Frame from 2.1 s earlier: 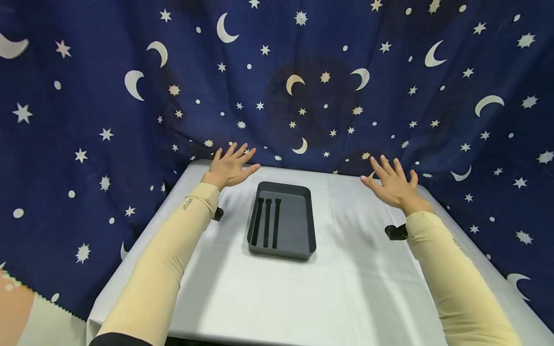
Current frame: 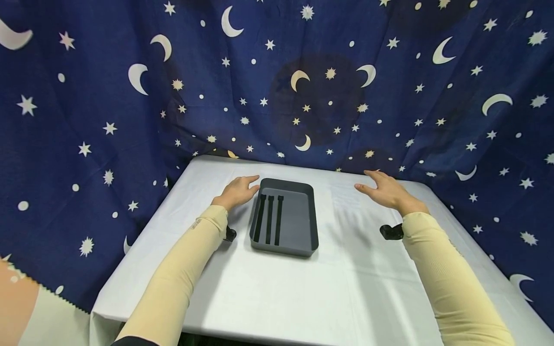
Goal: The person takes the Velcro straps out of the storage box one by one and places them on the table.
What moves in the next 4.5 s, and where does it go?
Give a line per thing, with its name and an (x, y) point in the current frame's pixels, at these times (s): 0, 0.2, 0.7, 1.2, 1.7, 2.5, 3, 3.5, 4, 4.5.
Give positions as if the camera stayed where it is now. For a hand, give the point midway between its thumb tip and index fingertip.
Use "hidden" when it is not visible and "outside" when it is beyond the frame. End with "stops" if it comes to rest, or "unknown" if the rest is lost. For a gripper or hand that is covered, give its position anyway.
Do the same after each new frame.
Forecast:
left hand: (269, 181) (270, 184) (270, 190) (269, 193) stops
right hand: (370, 177) (369, 177) (362, 178) (356, 181) (349, 185) (339, 192) (335, 196) (328, 198) (324, 199) (320, 199)

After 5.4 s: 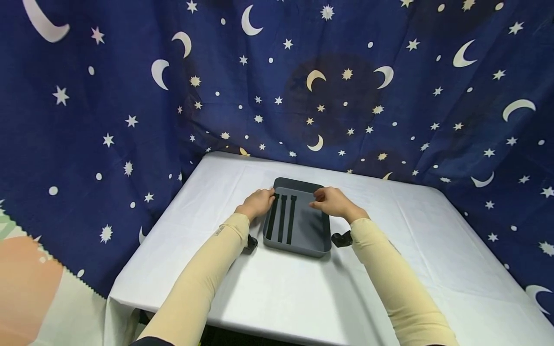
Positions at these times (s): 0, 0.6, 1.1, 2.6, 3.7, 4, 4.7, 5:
right hand: (321, 200) (313, 202) (307, 202) (292, 204) (288, 207) (286, 209) (286, 215) (287, 215)

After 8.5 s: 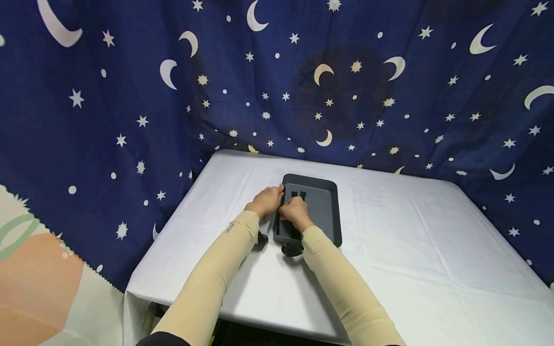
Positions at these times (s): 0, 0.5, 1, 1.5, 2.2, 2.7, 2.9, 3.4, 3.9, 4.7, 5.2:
black Velcro strap: (279, 212) (279, 210) (282, 208) (285, 207) (289, 206) (292, 205) (293, 205) (300, 203) (304, 202) (309, 201) (313, 201)
right hand: (293, 213) (291, 212) (293, 209) (297, 207) (301, 207) (303, 205) (304, 205) (313, 202) (317, 201) (322, 200) (325, 200)

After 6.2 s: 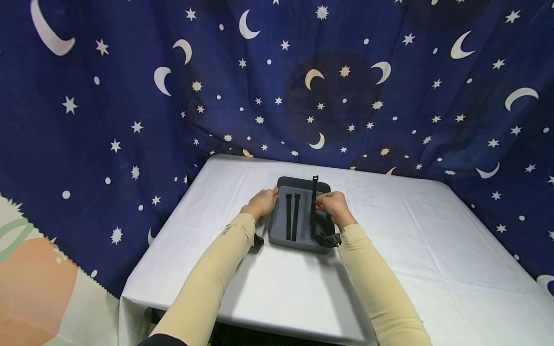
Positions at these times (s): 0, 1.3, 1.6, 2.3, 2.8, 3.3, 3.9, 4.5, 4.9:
black Velcro strap: (313, 202) (321, 203) (323, 203) (326, 202) (329, 204) (334, 205) (336, 207) (337, 209) (337, 212)
right hand: (325, 201) (333, 202) (335, 203) (338, 203) (341, 204) (344, 206) (347, 208) (347, 211) (348, 213)

